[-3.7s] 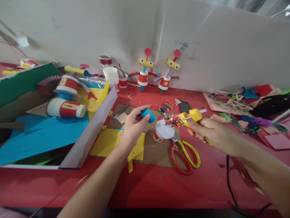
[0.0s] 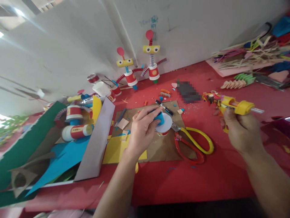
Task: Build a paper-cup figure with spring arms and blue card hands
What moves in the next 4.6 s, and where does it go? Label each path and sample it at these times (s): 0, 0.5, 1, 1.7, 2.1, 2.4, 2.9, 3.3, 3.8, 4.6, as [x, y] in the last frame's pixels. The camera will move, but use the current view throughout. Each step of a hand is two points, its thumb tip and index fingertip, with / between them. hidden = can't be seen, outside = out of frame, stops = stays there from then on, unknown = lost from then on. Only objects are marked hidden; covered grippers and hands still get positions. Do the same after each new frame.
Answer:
blue paper tube: [160, 119] [161, 120] [160, 119] [165, 122] [162, 129] [163, 130] [160, 120] [157, 135] [157, 136] [160, 113]
red and white paper cup with white disc: [164, 125] [164, 125] [164, 125] [161, 124] [161, 127] [162, 128] [157, 123] [155, 130] [155, 130] [158, 123]
yellow hot glue gun: hidden hidden [218, 108] [176, 145] stops
left hand: [157, 119]/[164, 108] [157, 120]/[165, 111] [161, 139]/[147, 106] [166, 132]/[157, 119] [164, 134]/[159, 122] [165, 134]/[160, 126] [162, 128]/[153, 117] [157, 130]/[147, 120] [155, 130]/[145, 121] [161, 129]/[151, 116]

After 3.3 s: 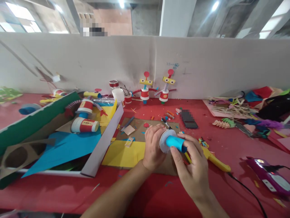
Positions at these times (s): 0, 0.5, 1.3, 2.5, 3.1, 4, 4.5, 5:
blue paper tube: [176, 143] [175, 144] [179, 128] [177, 141] [175, 141] [170, 139] [173, 135] [172, 138]
red and white paper cup with white disc: [166, 141] [166, 142] [165, 136] [171, 144] [170, 143] [165, 137] [167, 139] [168, 139]
left hand: [170, 141]/[167, 131] [169, 141]/[166, 131] [170, 142]/[165, 129] [182, 157]/[177, 135] [180, 155]/[176, 134] [173, 146]/[169, 128] [177, 151]/[171, 132] [175, 151]/[172, 131]
right hand: [175, 149]/[176, 144] [173, 148]/[171, 145] [179, 131]/[179, 133] [176, 146]/[170, 132] [172, 144]/[169, 133] [216, 162]/[209, 151] [179, 142]/[175, 135] [176, 139]/[173, 141]

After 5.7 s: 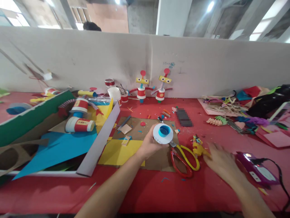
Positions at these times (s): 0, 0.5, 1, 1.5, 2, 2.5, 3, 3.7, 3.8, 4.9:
blue paper tube: [164, 131] [165, 127] [170, 129] [170, 130] [172, 132] [172, 131] [175, 132] [173, 132] [173, 132] [170, 135]
red and white paper cup with white disc: [162, 135] [162, 133] [163, 134] [164, 134] [166, 137] [165, 136] [164, 136] [164, 136] [164, 136] [164, 141]
yellow hot glue gun: [199, 149] [210, 149] [197, 152] [201, 150] [207, 149] [206, 152] [205, 153] stops
left hand: [171, 146]/[163, 126] [170, 142]/[164, 127] [173, 145]/[164, 128] [173, 147]/[166, 128] [174, 150]/[168, 130] [174, 149]/[168, 129] [173, 148]/[165, 129] [174, 148]/[165, 129] [174, 148]/[165, 129] [166, 155]/[167, 136]
right hand: [205, 151]/[204, 143] [203, 154]/[203, 151] [190, 156]/[188, 156] [191, 154]/[195, 158] [196, 153]/[199, 156] [195, 156]/[202, 159] unknown

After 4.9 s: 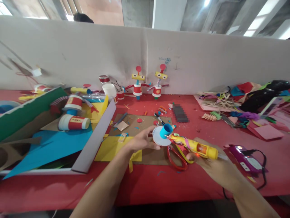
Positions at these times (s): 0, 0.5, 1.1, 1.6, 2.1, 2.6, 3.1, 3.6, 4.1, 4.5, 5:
blue paper tube: [166, 131] [162, 131] [159, 130] [159, 130] [159, 128] [159, 128] [159, 128] [159, 129] [166, 130] [170, 132] [167, 130]
yellow hot glue gun: [198, 148] [199, 149] [186, 145] [184, 144] [184, 135] [182, 128] [184, 134] [200, 140] [190, 149] [180, 156] [182, 154]
left hand: [162, 150]/[163, 132] [155, 132]/[157, 121] [155, 128]/[159, 131] [155, 129]/[158, 131] [155, 130]/[158, 130] [155, 129]/[158, 131] [156, 129]/[159, 129] [160, 147]/[154, 114] [171, 145]/[163, 130] [166, 142]/[159, 129] [163, 139]/[155, 127]
right hand: [186, 152]/[194, 157] [189, 154]/[189, 156] [178, 149]/[178, 149] [177, 148]/[180, 150] [178, 140]/[182, 146] [176, 133]/[175, 135] [178, 138]/[175, 139] [191, 143]/[193, 148] [182, 152]/[187, 156] [174, 157]/[179, 156] [173, 157]/[181, 158]

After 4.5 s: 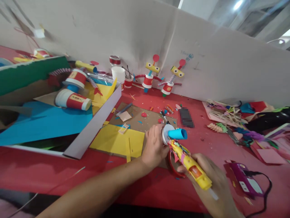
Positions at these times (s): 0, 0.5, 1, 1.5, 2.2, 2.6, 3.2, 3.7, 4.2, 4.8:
blue paper tube: [178, 134] [176, 132] [176, 131] [172, 127] [169, 125] [170, 128] [170, 129] [169, 129] [169, 131] [171, 133]
red and white paper cup with white disc: [166, 134] [165, 132] [166, 134] [168, 133] [161, 127] [163, 130] [163, 129] [162, 129] [164, 130] [165, 132]
yellow hot glue gun: [191, 165] [194, 164] [205, 165] [206, 145] [208, 149] stops
left hand: [170, 144]/[167, 128] [169, 140]/[164, 125] [172, 143]/[164, 126] [178, 145]/[170, 126] [165, 136]/[163, 120] [165, 137]/[166, 124] [170, 136]/[166, 120] [166, 137]/[166, 121] [172, 142]/[168, 122] [172, 144]/[170, 125]
right hand: [182, 164]/[187, 164] [183, 164]/[189, 167] [189, 166]/[196, 169] [201, 148]/[206, 148] [172, 128]/[173, 122] [173, 131]/[173, 131] [170, 139]/[181, 126] [175, 132]/[174, 133] [170, 141]/[179, 119] [168, 143]/[178, 119]

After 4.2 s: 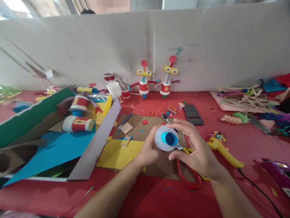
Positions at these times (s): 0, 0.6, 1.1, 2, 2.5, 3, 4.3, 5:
blue paper tube: [169, 139] [171, 141] [167, 136] [171, 129] hidden hidden hidden hidden
red and white paper cup with white disc: [164, 138] [166, 140] [161, 137] [162, 135] [158, 123] [155, 114] [154, 114] [163, 132]
left hand: [174, 151]/[167, 129] [174, 153]/[169, 131] [161, 146]/[164, 126] [171, 147]/[164, 127] unknown
right hand: [168, 152]/[172, 127] [167, 155]/[172, 127] [166, 149]/[164, 123] [221, 130]/[197, 112] [199, 123]/[195, 118] [200, 120]/[198, 117] [174, 130]/[174, 130] [173, 135]/[174, 132]

